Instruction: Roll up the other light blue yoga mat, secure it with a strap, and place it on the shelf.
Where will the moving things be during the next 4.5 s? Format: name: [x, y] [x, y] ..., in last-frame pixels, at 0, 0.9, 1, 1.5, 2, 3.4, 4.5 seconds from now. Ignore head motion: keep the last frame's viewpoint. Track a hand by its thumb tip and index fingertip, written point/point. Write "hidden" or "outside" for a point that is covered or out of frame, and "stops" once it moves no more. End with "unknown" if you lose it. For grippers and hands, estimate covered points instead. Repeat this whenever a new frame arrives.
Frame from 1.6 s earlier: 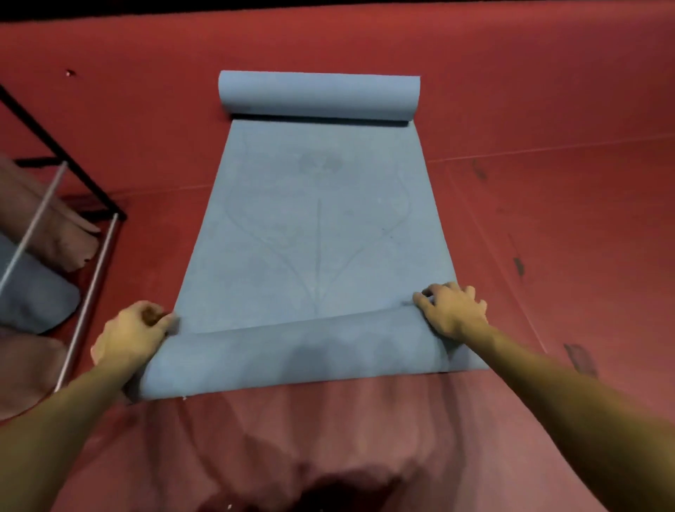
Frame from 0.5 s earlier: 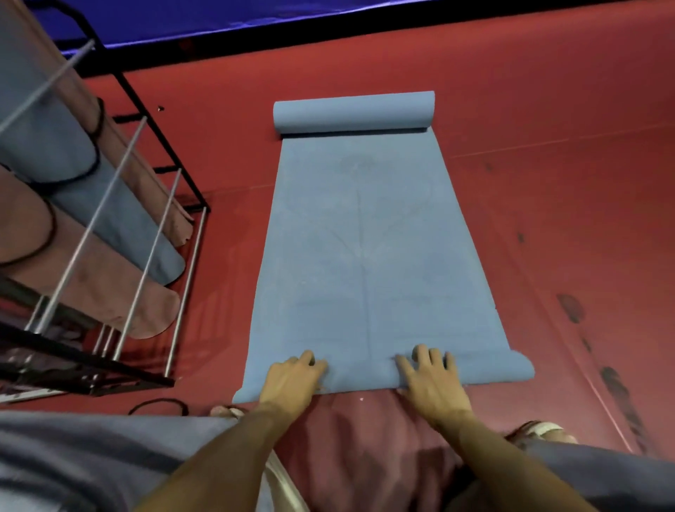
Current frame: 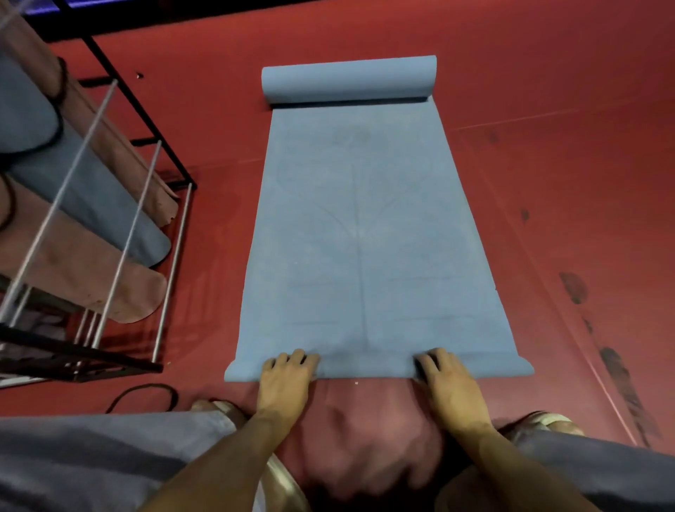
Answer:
left hand: [298, 395]/[311, 374] [319, 351]/[314, 357] [318, 349]/[314, 355] [317, 348]/[303, 345] [319, 364]/[308, 353] [319, 332]/[312, 331] [313, 331]/[315, 327]
right hand: [427, 381]/[422, 364] [426, 347]/[429, 353] [425, 343]/[427, 352] [419, 337]/[429, 344] [416, 336]/[425, 338] [422, 328]/[426, 317] [424, 326]/[426, 321]

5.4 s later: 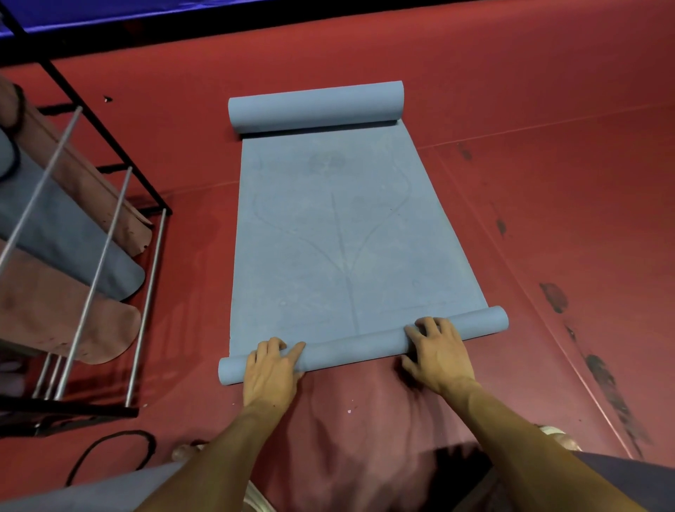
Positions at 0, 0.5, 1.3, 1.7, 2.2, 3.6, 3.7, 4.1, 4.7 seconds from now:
light blue yoga mat: [342, 235] [340, 229] [342, 236] [343, 234] [342, 230] [339, 219] [340, 218] [344, 240] [342, 237]
left hand: [300, 383]/[299, 353] [290, 377]/[290, 342] [291, 362]/[288, 336] [287, 360]/[284, 344] [282, 354]/[281, 344] [281, 350]/[282, 325] [285, 341]/[283, 321] [295, 363]/[292, 346] [291, 356]/[288, 330]
right hand: [405, 362]/[415, 343] [408, 355]/[413, 330] [414, 340]/[412, 331] [409, 338]/[421, 325] [410, 329]/[417, 322] [407, 325]/[406, 300] [412, 315]/[406, 299] [431, 326]/[422, 319] [426, 325]/[418, 319]

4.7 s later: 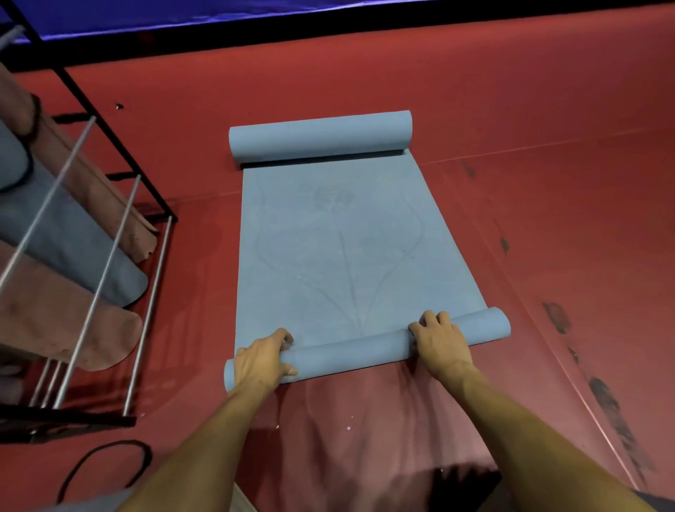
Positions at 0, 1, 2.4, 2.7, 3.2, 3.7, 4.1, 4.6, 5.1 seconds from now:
light blue yoga mat: [346, 251] [345, 247] [343, 232] [344, 235] [345, 264] [342, 255] [341, 253] [340, 251] [340, 247]
left hand: [291, 370]/[289, 343] [282, 350]/[296, 340] [281, 345]/[294, 312] [283, 344]/[296, 321] [287, 385]/[299, 360] [280, 363]/[283, 346] [289, 360]/[287, 337] [281, 342]/[289, 330] [308, 351]/[292, 328]
right hand: [428, 342]/[420, 335] [409, 341]/[407, 329] [406, 332]/[404, 305] [412, 326]/[405, 306] [425, 343]/[414, 335] [411, 335]/[407, 323] [408, 330]/[405, 316] [390, 337]/[401, 316] [399, 323]/[401, 312]

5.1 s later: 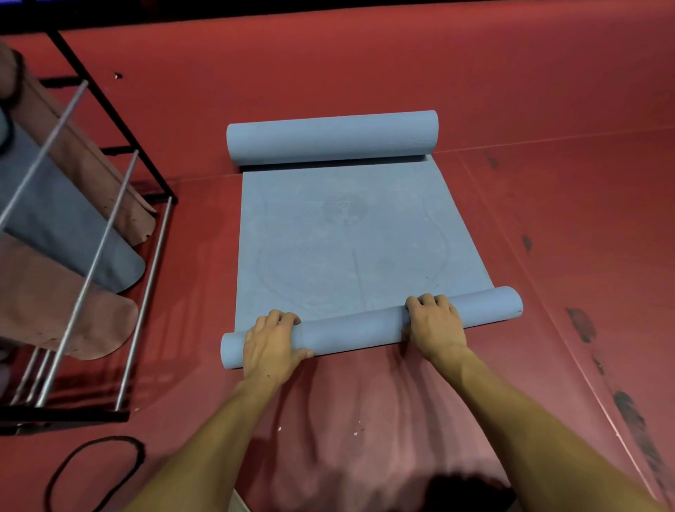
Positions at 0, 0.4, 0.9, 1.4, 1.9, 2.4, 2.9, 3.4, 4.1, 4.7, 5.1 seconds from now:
light blue yoga mat: [353, 240] [353, 239] [352, 234] [351, 229] [350, 232] [354, 257] [352, 251] [352, 247] [353, 242] [352, 236] [352, 232]
left hand: [315, 350]/[299, 324] [309, 351]/[308, 325] [296, 350]/[302, 312] [299, 346]/[299, 302] [297, 343]/[299, 312] [299, 378]/[306, 339] [298, 350]/[303, 320] [296, 331]/[302, 312] [316, 340]/[302, 312] [313, 330]/[294, 300] [302, 327]/[296, 288]
right hand: [413, 324]/[416, 312] [409, 325]/[405, 300] [417, 328]/[406, 299] [402, 333]/[404, 288] [422, 315]/[410, 296] [433, 345]/[422, 330] [422, 327]/[415, 311] [421, 314]/[413, 301] [416, 315]/[408, 294] [395, 317]/[402, 285] [391, 311]/[402, 275]

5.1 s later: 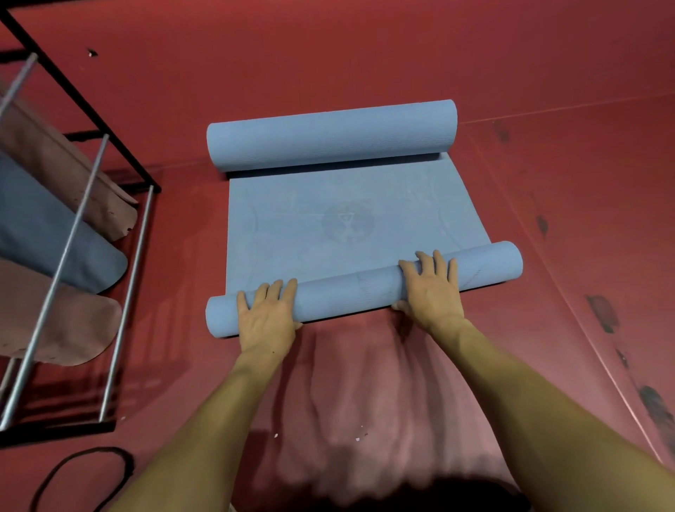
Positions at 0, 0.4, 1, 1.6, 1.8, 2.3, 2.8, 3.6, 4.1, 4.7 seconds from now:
light blue yoga mat: [349, 220] [350, 236] [353, 253] [353, 243] [353, 241] [350, 240] [350, 236] [349, 235] [356, 263] [356, 254]
left hand: [298, 325]/[290, 283] [299, 338]/[292, 312] [297, 365]/[297, 315] [296, 331]/[295, 297] [293, 326]/[293, 300] [284, 301]/[294, 291] [328, 326]/[301, 293] [305, 325]/[299, 290] [314, 351]/[305, 324] [312, 321]/[309, 290]
right hand: [394, 305]/[405, 265] [398, 321]/[416, 283] [399, 340]/[414, 303] [393, 313]/[406, 281] [392, 307]/[403, 282] [378, 308]/[403, 282] [388, 304]/[402, 276] [430, 295]/[413, 265] [436, 315]/[433, 291] [427, 297]/[424, 282]

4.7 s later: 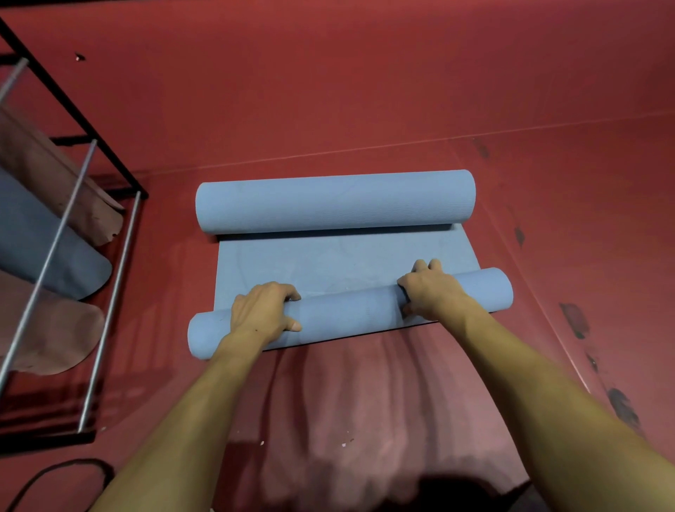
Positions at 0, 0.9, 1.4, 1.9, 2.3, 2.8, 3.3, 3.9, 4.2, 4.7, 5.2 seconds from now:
light blue yoga mat: [344, 262] [344, 253] [343, 256] [346, 285] [343, 276] [343, 274] [347, 299] [341, 258] [343, 260] [344, 272] [343, 264]
left hand: [300, 327]/[297, 297] [303, 313]/[303, 283] [303, 326]/[303, 293] [305, 354]/[310, 323] [302, 335]/[296, 302] [316, 332]/[302, 299] [303, 368]/[296, 330] [305, 370]/[310, 324] [303, 354]/[302, 307] [313, 354]/[302, 320] [315, 335]/[303, 294]
right hand: [412, 304]/[409, 289] [400, 297]/[396, 276] [405, 300]/[404, 277] [405, 326]/[406, 300] [381, 337]/[396, 292] [370, 322]/[386, 279] [383, 356]/[387, 312] [379, 358]/[383, 293] [379, 352]/[385, 293] [380, 340]/[389, 283] [378, 324]/[390, 275]

